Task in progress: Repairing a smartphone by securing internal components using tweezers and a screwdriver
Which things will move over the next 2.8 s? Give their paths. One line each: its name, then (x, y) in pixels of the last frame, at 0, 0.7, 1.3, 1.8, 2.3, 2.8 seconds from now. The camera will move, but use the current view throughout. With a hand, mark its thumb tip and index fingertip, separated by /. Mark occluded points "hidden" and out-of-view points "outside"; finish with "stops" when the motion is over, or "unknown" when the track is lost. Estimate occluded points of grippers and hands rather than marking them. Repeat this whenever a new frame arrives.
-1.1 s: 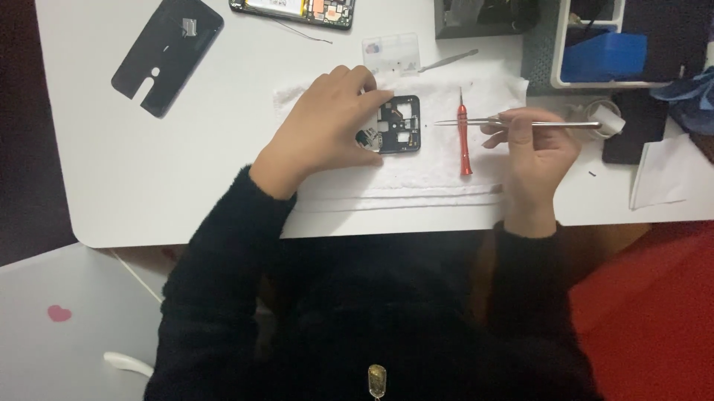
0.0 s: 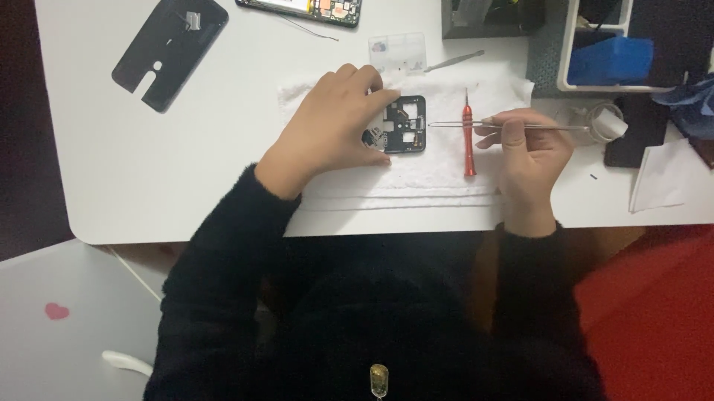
right hand: (509, 118)/(493, 122) (505, 120)/(491, 124) (507, 121)/(489, 125) (506, 121)/(491, 126) (510, 116)/(496, 123) (506, 102)/(491, 117)

